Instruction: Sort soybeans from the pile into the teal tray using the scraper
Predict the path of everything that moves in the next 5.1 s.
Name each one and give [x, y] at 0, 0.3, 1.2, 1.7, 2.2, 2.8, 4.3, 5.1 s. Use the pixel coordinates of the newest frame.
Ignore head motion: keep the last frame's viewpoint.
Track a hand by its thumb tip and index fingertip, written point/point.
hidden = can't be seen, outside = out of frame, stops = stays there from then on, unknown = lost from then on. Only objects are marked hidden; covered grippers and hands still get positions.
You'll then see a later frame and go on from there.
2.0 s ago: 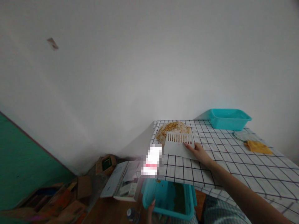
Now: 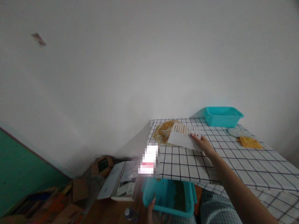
white slotted scraper: [185, 136] [188, 138] [187, 141] [182, 149] [191, 135] [180, 140] [169, 143] [172, 140]
right hand: [192, 135]/[191, 138] [194, 135]/[194, 138] [191, 137]/[193, 141] [187, 143]/[187, 146] [197, 133]/[196, 134] [187, 137]/[184, 135] [174, 146]/[176, 151] unknown

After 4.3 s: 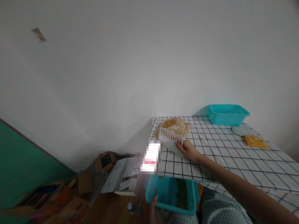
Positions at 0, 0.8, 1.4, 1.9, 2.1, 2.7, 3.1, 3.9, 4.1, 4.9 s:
white slotted scraper: [171, 141] [175, 139] [177, 137] [184, 130] [180, 133] [180, 135] [181, 134] [180, 140] [181, 140] [178, 154]

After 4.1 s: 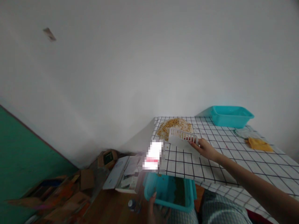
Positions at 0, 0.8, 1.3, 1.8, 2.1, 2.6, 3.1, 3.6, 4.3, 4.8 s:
white slotted scraper: [183, 139] [181, 154] [179, 155] [197, 131] [197, 132] [191, 135] [192, 137] stops
teal tray with dark contents: [169, 192] [168, 191] [168, 191] [170, 192] [173, 193] [179, 195] [178, 195] [177, 196] [188, 197] [187, 197]
left hand: [156, 193]/[157, 190] [156, 192]/[155, 190] [155, 192]/[155, 190] [157, 193]/[157, 190] [160, 194]/[161, 192] [164, 193]/[166, 191] [163, 194]/[165, 191] [162, 194]/[165, 192] [172, 196]/[177, 192] [171, 197]/[174, 194]
right hand: [191, 143]/[194, 149] [192, 157]/[188, 158] [189, 158]/[187, 161] [206, 133]/[201, 130] [204, 133]/[200, 130] [200, 137]/[196, 135] [200, 138]/[195, 136] [200, 138]/[196, 136] [202, 138]/[197, 137] [202, 139]/[197, 139]

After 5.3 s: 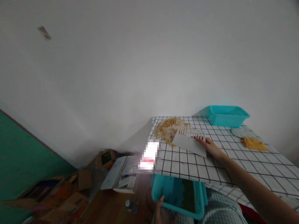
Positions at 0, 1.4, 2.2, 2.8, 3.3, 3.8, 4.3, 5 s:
white slotted scraper: [190, 140] [181, 158] [186, 128] [186, 135] [189, 132] [193, 133] [187, 137] [186, 140]
teal tray with dark contents: [178, 196] [173, 194] stops
left hand: [164, 196]/[166, 194] [159, 195]/[161, 193] stops
right hand: [198, 139]/[194, 140] [189, 156]/[183, 156] [194, 129]/[191, 128] [192, 134]/[190, 135] [196, 130]/[193, 130] [200, 131]/[198, 131] [193, 135]/[191, 137] [192, 137]/[191, 139]

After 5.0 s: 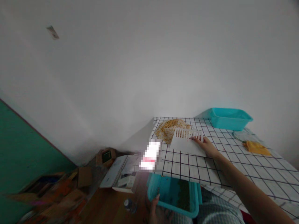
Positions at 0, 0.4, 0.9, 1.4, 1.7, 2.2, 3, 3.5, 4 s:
white slotted scraper: [187, 141] [181, 153] [185, 139] [181, 139] [188, 133] [199, 131] [199, 131] [195, 132] [201, 136]
right hand: [194, 139]/[192, 141] [188, 149]/[184, 150] [192, 139]/[188, 139] [188, 140]/[184, 139] [194, 134]/[191, 132] [202, 131]/[201, 128] [201, 133]/[200, 130] [198, 135]/[196, 133] [205, 137]/[203, 136]

